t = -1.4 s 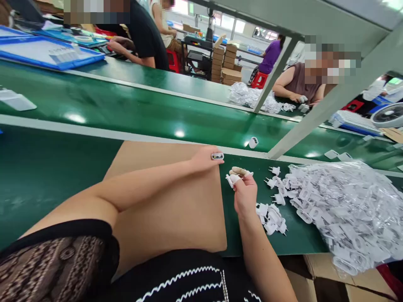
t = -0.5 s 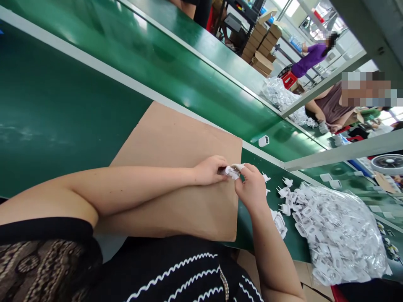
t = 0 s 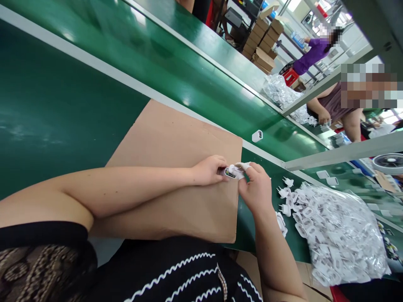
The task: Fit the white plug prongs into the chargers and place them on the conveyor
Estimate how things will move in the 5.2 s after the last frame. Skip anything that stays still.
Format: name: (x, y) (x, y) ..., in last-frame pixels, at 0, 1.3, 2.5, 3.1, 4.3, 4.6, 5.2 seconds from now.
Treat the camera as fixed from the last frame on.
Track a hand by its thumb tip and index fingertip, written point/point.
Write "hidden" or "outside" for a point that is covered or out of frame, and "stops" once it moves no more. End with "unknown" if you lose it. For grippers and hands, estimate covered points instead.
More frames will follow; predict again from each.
white charger body: (229, 174) (252, 182) (211, 80) stops
white charger body: (257, 136) (257, 136) (263, 186) (236, 172) (280, 170) (248, 123) (177, 73)
white plug prong cap: (234, 171) (255, 180) (213, 67) stops
white plug prong cap: hidden hidden (304, 200) (242, 174) (283, 168) (256, 122) (175, 58)
left hand: (230, 179)/(229, 175) (235, 172)/(231, 164) (232, 173)/(237, 169) (230, 180)/(231, 174) (234, 157)/(230, 150) (223, 120)/(217, 115) (263, 145)/(267, 130)
right hand: (244, 177)/(235, 167) (250, 173)/(253, 161) (259, 174)/(255, 169) (239, 177)/(241, 169) (254, 198)/(250, 183) (257, 190)/(249, 184) (240, 184)/(241, 180)

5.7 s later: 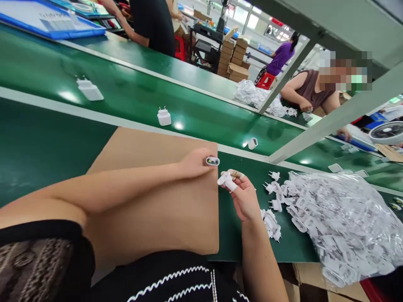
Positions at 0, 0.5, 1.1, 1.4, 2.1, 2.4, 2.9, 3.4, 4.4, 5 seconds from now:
white charger body: (213, 161) (190, 178) (179, 179) (186, 180) (194, 122) (11, 72) stops
white charger body: (253, 143) (253, 143) (253, 143) (253, 143) (253, 143) (214, 130) (217, 177) (222, 181) (216, 180) (208, 183)
white plug prong cap: (225, 179) (196, 177) (183, 177) (173, 177) (180, 114) (158, 114) stops
white plug prong cap: hidden hidden hidden hidden (233, 185) (231, 184) (215, 190) (200, 182) (186, 179) (190, 181)
left hand: (217, 166)/(216, 162) (209, 189)/(209, 182) (207, 188)/(205, 187) (207, 189)/(206, 187) (198, 128)/(194, 120) (217, 139)/(211, 125) (211, 183)/(221, 175) (211, 188)/(212, 183) (212, 187)/(211, 183) (211, 187)/(209, 186)
right hand: (225, 181)/(229, 171) (214, 182)/(215, 177) (214, 183)/(207, 186) (209, 182)/(204, 179) (235, 180)/(240, 178) (236, 176)/(235, 170) (223, 185)/(225, 178) (219, 177)/(222, 175) (210, 180)/(206, 174) (212, 181)/(207, 180)

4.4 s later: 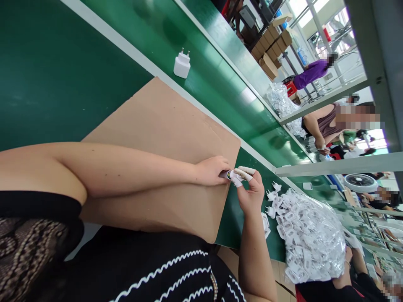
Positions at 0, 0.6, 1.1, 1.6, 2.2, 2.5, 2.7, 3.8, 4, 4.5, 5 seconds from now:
white charger body: (229, 174) (226, 176) (257, 183) (266, 162) (278, 133) stops
white charger body: hidden (284, 166) (284, 166) (284, 166) (284, 166) (282, 166) (283, 159) (244, 176) (250, 179) (261, 193) (265, 149)
white plug prong cap: (235, 176) (233, 177) (267, 184) (278, 161) (292, 131) stops
white plug prong cap: hidden hidden hidden hidden (271, 203) (270, 204) (318, 218) (273, 186) (276, 186) (286, 204) (271, 148)
left hand: (229, 181)/(229, 178) (229, 182)/(227, 179) (235, 175)/(234, 167) unknown
right hand: (236, 177)/(234, 170) (235, 177)/(229, 175) (256, 176)/(264, 168) (269, 182)/(271, 181) (230, 183)/(233, 170) (233, 181)/(232, 171) (252, 177)/(253, 171) (241, 178)/(234, 168) (240, 181)/(232, 170) (235, 179)/(234, 170) (266, 198)/(263, 189)

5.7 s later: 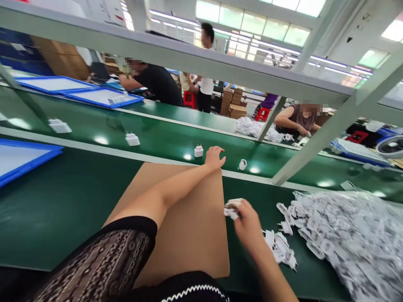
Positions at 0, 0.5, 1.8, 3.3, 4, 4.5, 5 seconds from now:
white charger body: (242, 164) (240, 170) (190, 200) (216, 158) (196, 155) stops
white plug prong cap: (230, 212) (241, 206) (194, 199) (216, 154) (196, 151) stops
left hand: (225, 159)/(223, 151) (237, 169)/(239, 166) (217, 210)/(216, 208) (214, 157)/(206, 149) (223, 167)/(222, 160) (233, 173)/(232, 172) (232, 173)/(227, 178)
right hand: (240, 215)/(229, 207) (237, 202)/(240, 197) (223, 204)/(215, 199) (282, 230)/(274, 219) (215, 207)/(221, 194) (215, 209)/(216, 201) (217, 211)/(217, 208)

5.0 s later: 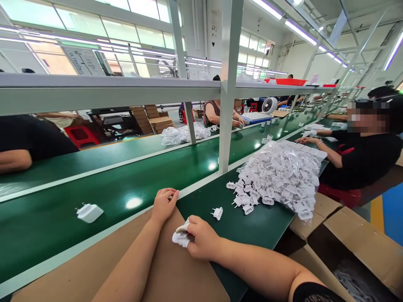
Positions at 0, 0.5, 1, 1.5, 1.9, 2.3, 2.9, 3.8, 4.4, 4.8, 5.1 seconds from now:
white charger body: (218, 167) (218, 167) (218, 167) (218, 167) (203, 171) (180, 210) (133, 263) (118, 275) (149, 202) (144, 194) (131, 206)
white plug prong cap: (181, 238) (186, 245) (203, 245) (207, 235) (199, 238) (202, 219) (103, 280) (109, 279) (148, 198) (142, 191) (128, 202)
white plug prong cap: (217, 213) (217, 213) (217, 213) (217, 213) (217, 213) (217, 213) hidden hidden (208, 213) (201, 209) (202, 208)
left hand: (178, 191)/(177, 198) (177, 192)/(177, 195) (178, 194)/(177, 195) (197, 174)/(191, 169) (200, 174)/(196, 171) (176, 210)/(174, 203) (183, 235)/(181, 230) (183, 236)/(180, 232) (158, 195)/(152, 192) (149, 191)/(132, 189) (176, 200)/(171, 191)
right hand: (182, 243)/(180, 240) (183, 247)/(183, 243) (184, 252)/(183, 244) (186, 250)/(183, 242) (191, 247)/(185, 244) (187, 219)/(185, 214) (179, 225)/(178, 219) (187, 224)/(182, 226) (211, 214)/(206, 211) (200, 210)/(198, 206) (201, 210)/(196, 200)

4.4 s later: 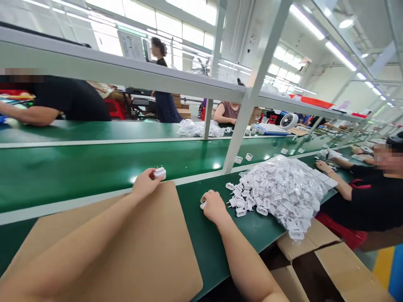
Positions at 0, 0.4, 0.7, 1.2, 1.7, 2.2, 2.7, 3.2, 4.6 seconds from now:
white charger body: (160, 174) (155, 169) (149, 170) (149, 170) (149, 170) (149, 170) (149, 170) (149, 170) hidden
white charger body: (238, 159) (238, 159) (238, 159) (238, 159) (238, 159) (211, 164) (174, 208) (164, 213) (163, 168)
white plug prong cap: (160, 170) (154, 165) (148, 166) (148, 166) (148, 166) (148, 166) (148, 166) (148, 166) hidden
white plug prong cap: (203, 205) (198, 199) (199, 198) (193, 200) (183, 216) (193, 201) (194, 193) (174, 210) (163, 166)
left hand: (163, 176)/(159, 172) (157, 170)/(143, 165) (178, 185)/(176, 175) (179, 188)/(180, 185) (201, 172)/(201, 169) (209, 168)/(210, 164) (180, 213)/(183, 203) (180, 215)/(181, 212) (169, 168)/(163, 168)
right hand: (205, 207)/(202, 202) (197, 200)/(196, 195) (197, 200)/(195, 190) (193, 203)/(188, 198) (185, 218)/(179, 213) (193, 203)/(190, 199) (194, 190)/(197, 185) (182, 207)/(173, 205) (220, 191)/(221, 187)

